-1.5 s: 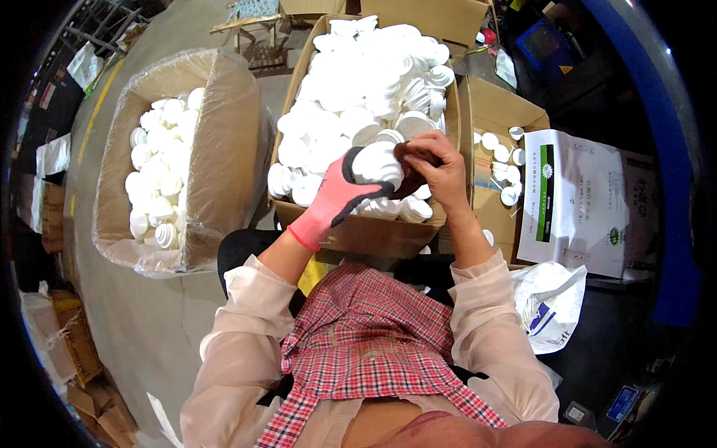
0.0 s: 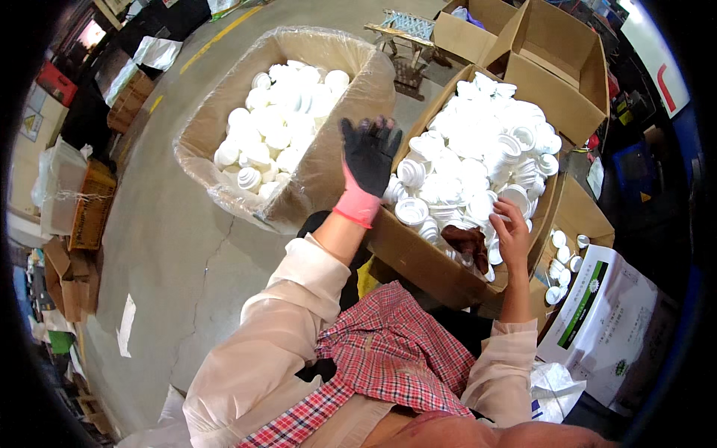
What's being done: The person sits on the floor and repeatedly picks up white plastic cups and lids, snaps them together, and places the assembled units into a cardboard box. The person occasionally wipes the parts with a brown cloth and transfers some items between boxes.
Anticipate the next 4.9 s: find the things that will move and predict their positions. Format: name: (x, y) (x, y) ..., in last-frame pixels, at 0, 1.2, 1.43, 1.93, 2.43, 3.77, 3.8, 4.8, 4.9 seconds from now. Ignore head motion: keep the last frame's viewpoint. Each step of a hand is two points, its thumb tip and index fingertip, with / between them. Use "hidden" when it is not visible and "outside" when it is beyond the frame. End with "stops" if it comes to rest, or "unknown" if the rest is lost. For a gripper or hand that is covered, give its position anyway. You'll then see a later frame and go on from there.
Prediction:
brown cloth: (467, 245) (467, 245) (467, 245) (467, 245) (467, 245) hidden hidden (482, 226) (489, 212)
white plastic lid: hidden (487, 329) (502, 320) (527, 313) (502, 224) (486, 256) (487, 256) (463, 180) (456, 179)
white plastic lid: hidden (509, 328) (504, 327) (521, 320) (505, 205) (537, 212) (534, 208) (454, 221) (454, 221)
thin white plastic sprue: hidden (509, 344) (510, 343) (512, 342) hidden (522, 226) (528, 226) hidden hidden
left hand: (347, 124)/(372, 118) (490, 228)/(485, 228) (490, 234)/(484, 235) (492, 235)/(489, 236) (493, 222)/(492, 213) (468, 279)/(498, 229) (469, 286)/(502, 237) (473, 184)/(479, 163) (475, 190)/(473, 162)
right hand: (492, 218)/(495, 205) (491, 325)/(495, 323) (505, 322)/(510, 323) (524, 314)/(526, 312) (509, 227)/(504, 215) (508, 235)/(509, 237) (516, 239)/(516, 241) (474, 227)/(487, 221) (484, 216)/(496, 204)

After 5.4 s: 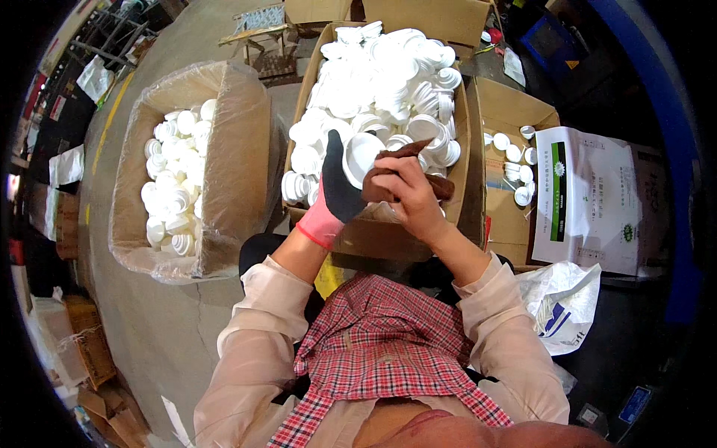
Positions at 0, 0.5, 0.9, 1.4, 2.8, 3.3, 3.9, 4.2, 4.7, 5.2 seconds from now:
brown cloth: (401, 174) (408, 181) (390, 213) (390, 209) (381, 210) stops
white plastic lid: (365, 160) (389, 184) (313, 141) hidden hidden hidden hidden hidden hidden hidden
white plastic lid: (354, 195) (354, 195) (354, 195) hidden (340, 144) (323, 145) (353, 155) (369, 164) (368, 163) (381, 169)
white ribbed plastic cap: hidden hidden hidden hidden hidden (426, 130) (400, 151) (381, 165) (381, 162) (394, 171)
left hand: (332, 134)/(379, 139) (400, 188)/(397, 160) (328, 146)/(318, 125) (338, 150)/(326, 133) (355, 149)/(344, 125) (281, 128)/(333, 113) (367, 163)/(360, 131) (377, 168)/(377, 136) (384, 179)/(370, 133) (397, 186)/(386, 138)
right hand: (391, 191)/(381, 174) (401, 167)/(400, 152) (386, 203)/(379, 192) (389, 197)/(378, 184) (380, 189)/(382, 173) (423, 126)/(427, 123) (399, 185)/(402, 142) (383, 194)/(381, 152) (378, 192)/(389, 144) (405, 157)/(399, 135)

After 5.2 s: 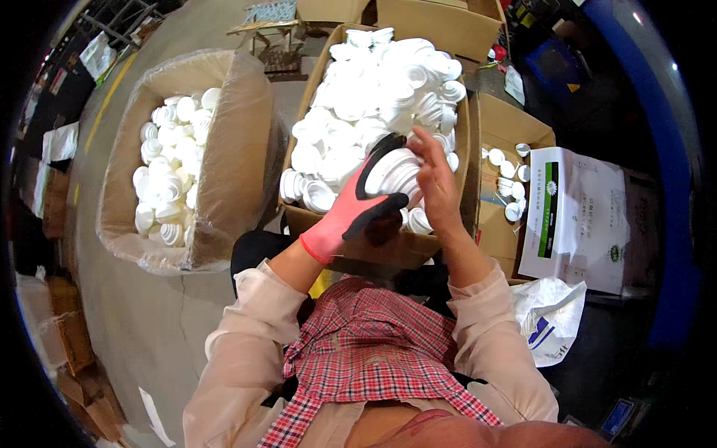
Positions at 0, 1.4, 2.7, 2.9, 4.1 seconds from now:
white plastic lid: hidden (358, 178) (360, 156) (363, 154) (377, 161)
left hand: (401, 192)/(392, 144) (289, 132)/(304, 123) (370, 163)/(362, 136) (377, 172)/(366, 135) (394, 181)/(384, 140)
right hand: (413, 165)/(406, 142) (360, 183)/(369, 163) (406, 178)/(414, 155) (396, 182)/(407, 139) (402, 161)/(401, 128)

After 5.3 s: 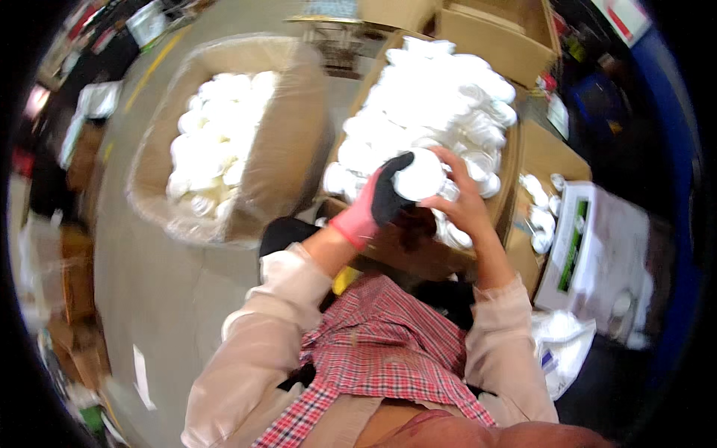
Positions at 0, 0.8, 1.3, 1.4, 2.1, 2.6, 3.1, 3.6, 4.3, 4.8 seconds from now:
brown cloth: (416, 226) (416, 226) (416, 226) (416, 226) (416, 226) (416, 226) (416, 226) (416, 226) (419, 182) (454, 194)
white plastic lid: hidden (515, 273) (485, 276) (486, 281) (536, 223) (458, 223) (449, 190) (404, 157) (404, 173) (429, 201)
white plastic lid: hidden (518, 251) (518, 251) (517, 255) (568, 199) hidden hidden hidden hidden hidden
thin white plastic sprue: hidden (530, 271) (541, 246) (543, 240) (556, 197) (515, 172) hidden hidden hidden hidden
left hand: (402, 154)/(418, 150) (381, 145)/(400, 142) (424, 173)/(430, 166) (429, 180)/(433, 168) (456, 239)/(476, 206) (434, 226)/(448, 192) (437, 190)/(440, 171) (388, 138)/(406, 134) (395, 147)/(421, 155) (437, 186)/(449, 181)
right hand: (421, 203)/(439, 150) (552, 235)/(550, 232) (502, 266)/(507, 267) (498, 267)/(500, 269) (550, 202)/(553, 192) (511, 177)/(498, 181) (562, 327)/(569, 321) (427, 197)/(439, 172) (436, 203)/(430, 180) (452, 203)/(448, 185)

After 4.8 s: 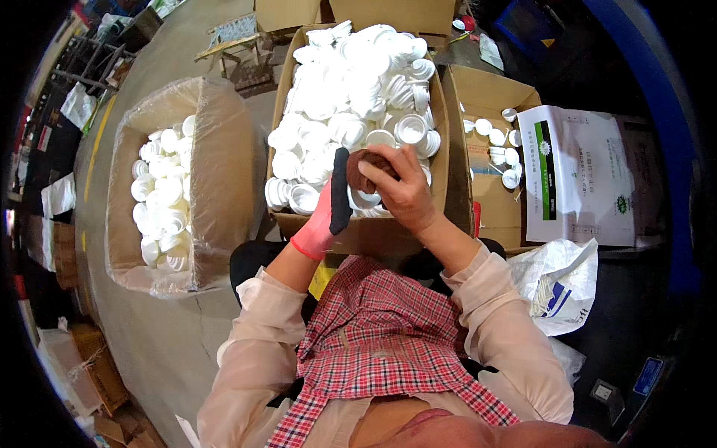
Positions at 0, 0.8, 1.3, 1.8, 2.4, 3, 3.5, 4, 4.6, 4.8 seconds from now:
brown cloth: (367, 171) (400, 204) (385, 191) (349, 182) (349, 179) (338, 166) (351, 199) (345, 210) stops
white plastic lid: (361, 185) (334, 200) stops
white plastic lid: hidden hidden hidden (321, 171) (325, 176) (334, 181) (286, 140) (287, 149) (327, 159) (329, 158)
white ribbed plastic cap: hidden hidden hidden hidden hidden hidden hidden (413, 127) (357, 156) (357, 157)
left hand: (359, 169)/(373, 158) (329, 165)/(326, 156) (334, 158)/(334, 151) (350, 169)/(346, 138) (344, 166)/(345, 146) (333, 163)/(339, 147) (257, 137)/(281, 118) (279, 134)/(321, 119) (326, 157)/(337, 127) (360, 173)/(344, 128)
right hand: (380, 179)/(366, 164) (397, 175)/(390, 171) (387, 171)/(376, 163) (382, 167)/(362, 149) (373, 184)/(362, 180) (370, 166)/(366, 146) (365, 168)/(366, 153) (419, 127)/(427, 125) (359, 182)/(361, 132) (363, 182)/(360, 137)

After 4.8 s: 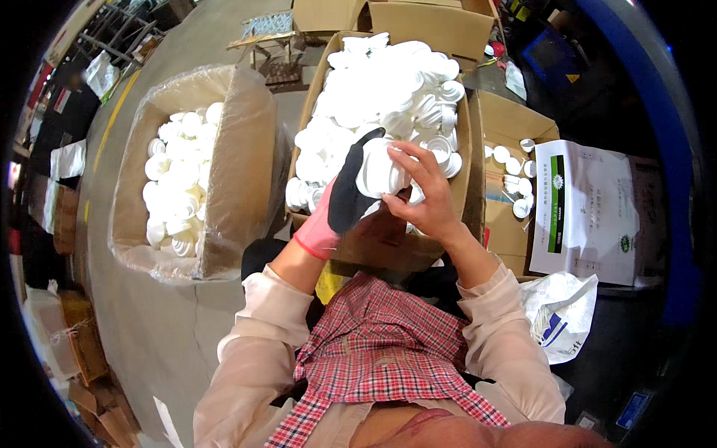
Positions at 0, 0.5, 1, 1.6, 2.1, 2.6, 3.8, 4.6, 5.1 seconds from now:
white plastic lid: (356, 209) (356, 209) (356, 209) (356, 209) (354, 207) (360, 175) (366, 184) (357, 174) (387, 180)
white ribbed plastic cap: (389, 170) (383, 170) (395, 178) (369, 171) hidden hidden hidden hidden hidden
white ribbed plastic cap: hidden hidden hidden hidden hidden (422, 159) (386, 181) (384, 173) (403, 178)
left hand: (388, 185)/(378, 139) (381, 182)/(370, 142) (397, 190)/(388, 147) (336, 150)/(359, 144) (293, 145)/(311, 136) (302, 152)/(357, 146) (392, 190)/(383, 152) (369, 176)/(369, 143) (399, 187)/(390, 159)
right hand: (390, 195)/(396, 151) (381, 196)/(391, 150) (406, 169)/(402, 143) (437, 137)/(414, 136) (360, 210)/(361, 189) (406, 175)/(409, 160) (382, 208)/(390, 160) (381, 198)/(393, 149) (421, 151)/(408, 151)

